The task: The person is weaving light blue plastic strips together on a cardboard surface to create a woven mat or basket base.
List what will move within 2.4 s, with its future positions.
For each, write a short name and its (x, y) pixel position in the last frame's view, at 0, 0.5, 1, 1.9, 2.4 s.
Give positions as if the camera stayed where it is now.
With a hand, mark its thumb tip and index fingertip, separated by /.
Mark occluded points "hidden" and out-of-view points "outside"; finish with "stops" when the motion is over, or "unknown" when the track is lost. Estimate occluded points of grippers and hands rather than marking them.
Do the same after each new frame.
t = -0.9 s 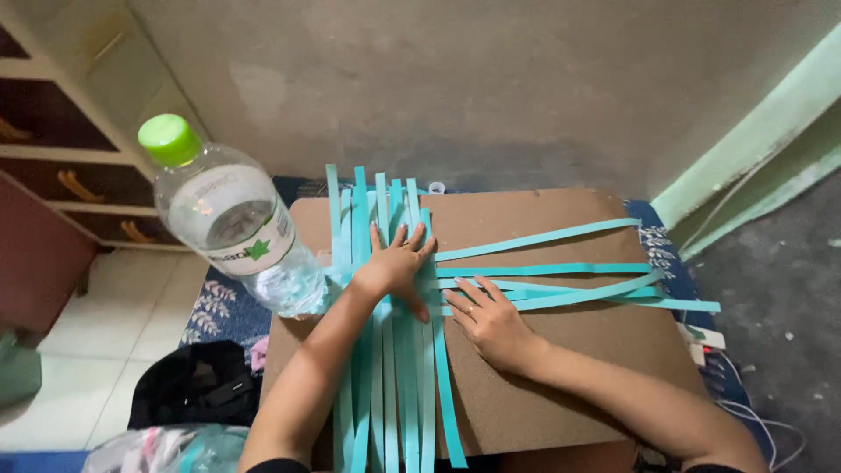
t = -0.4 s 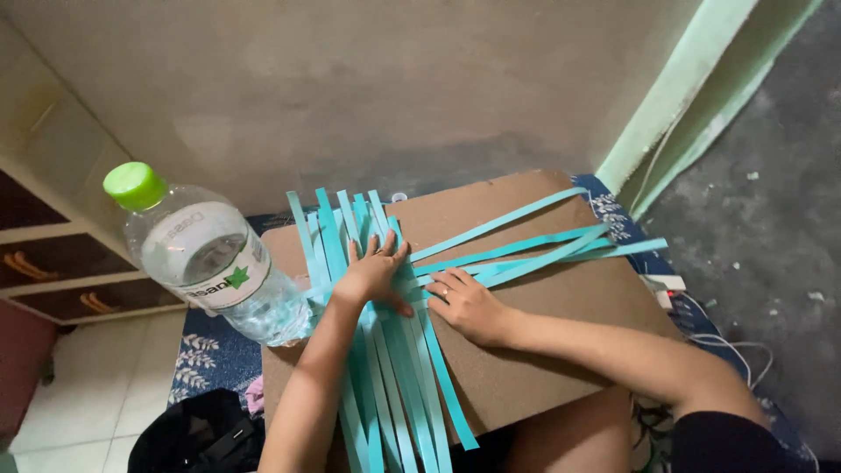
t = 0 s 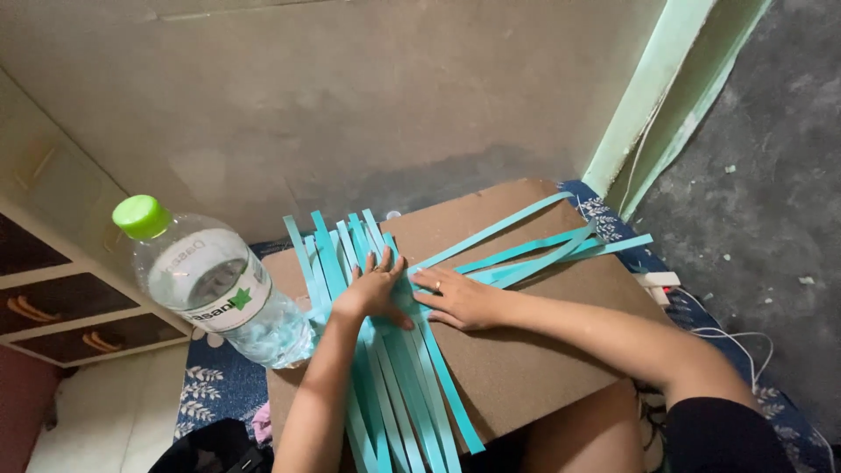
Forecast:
left hand: (415, 333)/(402, 259) (412, 331)/(402, 259) (413, 329)/(401, 259) (421, 329)/(404, 275) (422, 312)/(410, 259)
right hand: (428, 317)/(411, 296) (420, 324)/(410, 283) (417, 312)/(407, 273) (426, 307)/(412, 286) (519, 297)/(514, 291)

